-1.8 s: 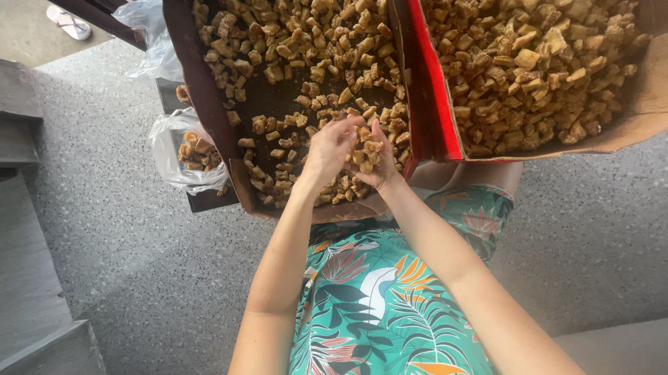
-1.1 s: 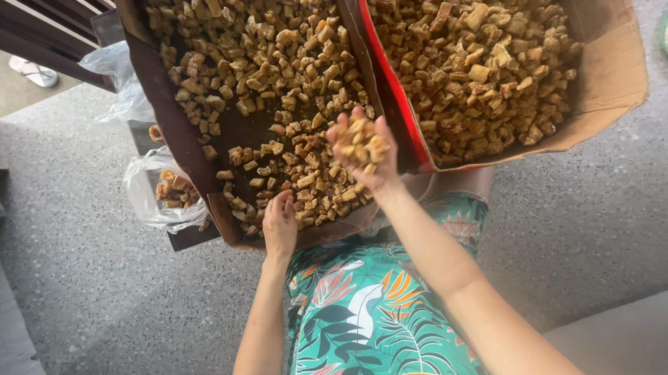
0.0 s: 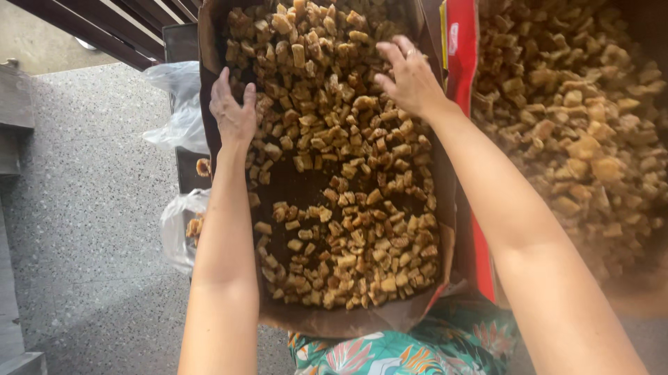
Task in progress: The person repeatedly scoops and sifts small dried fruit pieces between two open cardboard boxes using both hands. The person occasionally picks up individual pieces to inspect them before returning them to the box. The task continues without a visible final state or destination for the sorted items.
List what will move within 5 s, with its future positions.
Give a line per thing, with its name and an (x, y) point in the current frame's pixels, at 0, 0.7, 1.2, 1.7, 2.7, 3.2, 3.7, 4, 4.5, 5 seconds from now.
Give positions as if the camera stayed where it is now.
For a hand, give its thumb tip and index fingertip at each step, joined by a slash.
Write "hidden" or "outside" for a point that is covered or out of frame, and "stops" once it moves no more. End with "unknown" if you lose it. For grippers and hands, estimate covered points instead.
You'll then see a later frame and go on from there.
pile of golden dried pieces: (334, 146) (349, 171) (356, 159) (343, 148) (343, 167) (343, 162) (345, 157) (345, 157) (345, 157) (339, 160)
left hand: (252, 87)/(225, 68) (338, 162)/(335, 154) (316, 73)/(310, 61) (288, 11)/outside (269, 9)/(266, 3) (317, 89)/(317, 89) (302, 22)/(301, 23) (275, 55)/(273, 53) (304, 20)/(300, 15) (324, 104)/(323, 105)
right hand: (378, 78)/(381, 45) (346, 161)/(344, 135) (369, 14)/outside (324, 12)/outside (324, 10)/(332, 1) (329, 110)/(324, 89) (357, 29)/(358, 5) (364, 73)/(375, 43) (334, 30)/(342, 3) (326, 116)/(323, 91)

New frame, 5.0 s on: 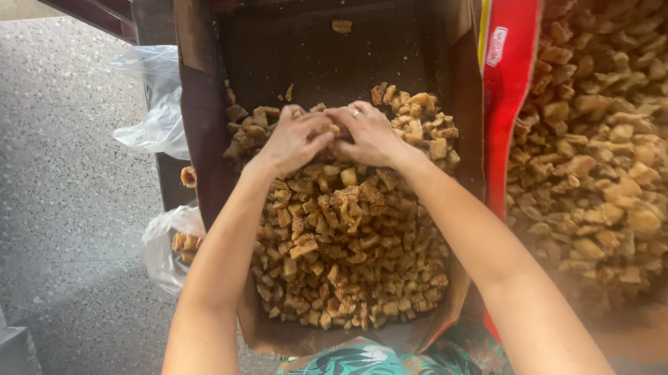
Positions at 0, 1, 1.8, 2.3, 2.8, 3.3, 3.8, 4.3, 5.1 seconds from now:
pile of golden dried pieces: (347, 214) (352, 261) (373, 276) (362, 269) stops
small bunch of golden dried pieces: hidden hidden hidden (358, 276) (348, 318) (358, 329) (358, 338) (358, 331) (371, 325)
pale yellow dried piece: hidden hidden hidden hidden hidden (427, 306) (382, 323) (380, 313) (372, 301)
left hand: (332, 136)/(331, 131) (317, 225)/(313, 213) (366, 301)/(368, 296) (354, 279)/(354, 266) (342, 328)/(346, 296) (353, 315)/(368, 313) (370, 330)/(369, 319) (371, 323)/(372, 302) (363, 318)/(376, 292)
right hand: (333, 146)/(331, 110) (388, 208)/(398, 166) (417, 343)/(416, 328) (411, 340)/(408, 332) (468, 241)/(475, 224) (435, 309)/(437, 306) (429, 328)/(424, 313) (466, 244)/(468, 242) (410, 357)/(396, 335)

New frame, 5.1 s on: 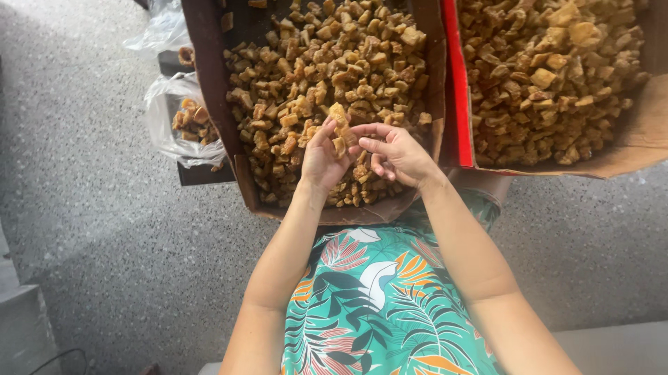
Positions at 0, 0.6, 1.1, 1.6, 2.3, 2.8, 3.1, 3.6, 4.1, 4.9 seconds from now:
small bunch of golden dried pieces: (340, 140) (184, 125) hidden hidden hidden hidden hidden hidden hidden hidden
pale yellow dried piece: (337, 114) (178, 113) hidden hidden hidden hidden hidden hidden hidden hidden
small golden dried cluster: hidden hidden hidden (403, 121) (357, 135) (355, 143) (355, 147) (350, 139) (369, 132) (345, 146)
left hand: (331, 123)/(341, 114) (172, 115)/(175, 110) (193, 141)/(188, 129) (311, 127)/(305, 108) (348, 139)/(349, 127) (344, 139)/(346, 127) (339, 147)/(347, 142) (337, 143)/(344, 140) (343, 144)/(342, 129) (341, 144)/(350, 143)
right hand: (370, 137)/(359, 132) (383, 134)/(383, 117) (382, 134)/(381, 119) (397, 118)/(400, 111) (365, 140)/(356, 121) (358, 145)/(354, 126) (367, 147)/(355, 138) (354, 140)/(346, 136) (395, 109)/(385, 111) (351, 147)/(344, 134)

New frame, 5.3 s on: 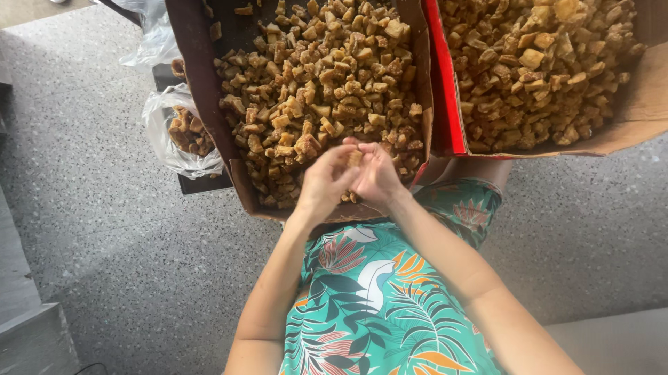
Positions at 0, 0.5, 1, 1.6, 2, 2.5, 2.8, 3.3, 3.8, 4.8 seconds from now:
small golden dried cluster: (356, 158) (414, 142) (361, 154) (364, 153) (414, 122) hidden hidden hidden hidden hidden
golden dried chunk: hidden hidden (339, 130) (341, 136) (420, 89) hidden hidden hidden hidden hidden
small pale dried piece: hidden hidden hidden hidden hidden (348, 127) (334, 133) (184, 139) hidden hidden
large clump of dried pieces: hidden hidden hidden hidden hidden hidden (359, 162) (359, 162) (359, 163) (335, 145)
left hand: (358, 170)/(354, 148) (322, 134)/(323, 117) (331, 133)/(330, 124) (331, 133)/(340, 129) (326, 119)/(321, 111) (347, 135)/(345, 126) (332, 136)/(341, 128) (182, 140)/(161, 135) (356, 180)/(349, 155) (344, 151)/(336, 133)
right hand: (365, 140)/(351, 141) (416, 112)/(409, 124) (366, 126)/(354, 124) (371, 133)/(359, 127) (433, 92)/(421, 94) (446, 78)/(450, 65) (368, 129)/(362, 124) (385, 133)/(381, 128) (389, 134)/(385, 130) (354, 149)/(353, 138)

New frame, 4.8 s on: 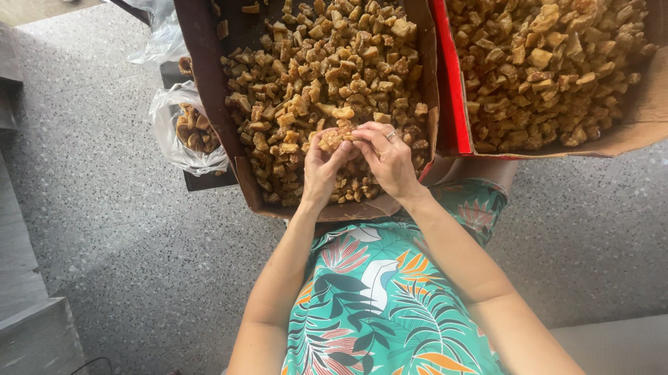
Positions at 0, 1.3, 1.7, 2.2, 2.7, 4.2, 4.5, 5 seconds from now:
large clump of dried pieces: (338, 140) (326, 146) (319, 149) (327, 132) (335, 136) (331, 135) (342, 144) (321, 142)
left hand: (347, 146)/(339, 129) (342, 151)/(341, 137) (318, 141)/(320, 139) (321, 133)/(330, 121) (342, 139)/(336, 129) (339, 136)/(325, 128) (356, 144)/(340, 134) (311, 132)/(323, 124)
right hand: (357, 143)/(356, 133) (343, 139)/(346, 135) (390, 103)/(374, 112) (386, 112)/(373, 112) (353, 144)/(347, 135) (364, 131)/(360, 115) (396, 113)/(363, 114) (477, 54)/(454, 60)

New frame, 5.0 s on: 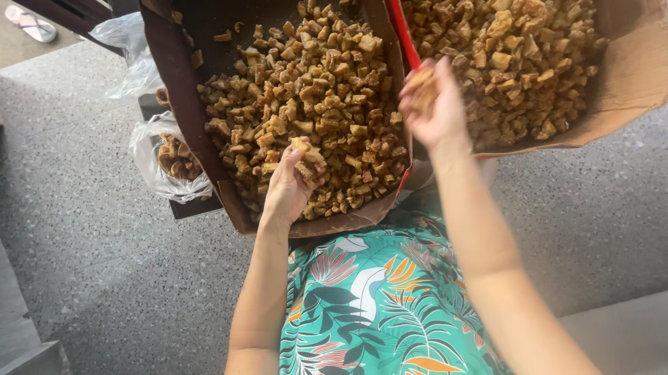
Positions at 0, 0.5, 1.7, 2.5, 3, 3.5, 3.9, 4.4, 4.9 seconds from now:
large clump of dried pieces: (307, 158) (327, 143) (333, 153) (338, 155) (339, 162) (342, 164) (363, 171) (376, 163) hidden
knobbly golden dried piece: hidden hidden hidden hidden hidden hidden hidden (311, 151) (325, 156)
left hand: (296, 149)/(308, 140) (314, 147)/(322, 134) (336, 162)/(330, 140) (323, 149)/(334, 145) (330, 167)/(319, 123) (331, 167)/(328, 155) (309, 151)/(310, 132) (300, 151)/(302, 136) (326, 163)/(326, 146)
right hand: (449, 65)/(428, 71) (364, 122)/(355, 98) (340, 149)/(333, 145) (364, 139)/(354, 149) (355, 140)/(341, 144) (351, 146)/(346, 146) (371, 142)/(354, 146) (370, 139)/(363, 142) (327, 154)/(324, 144)

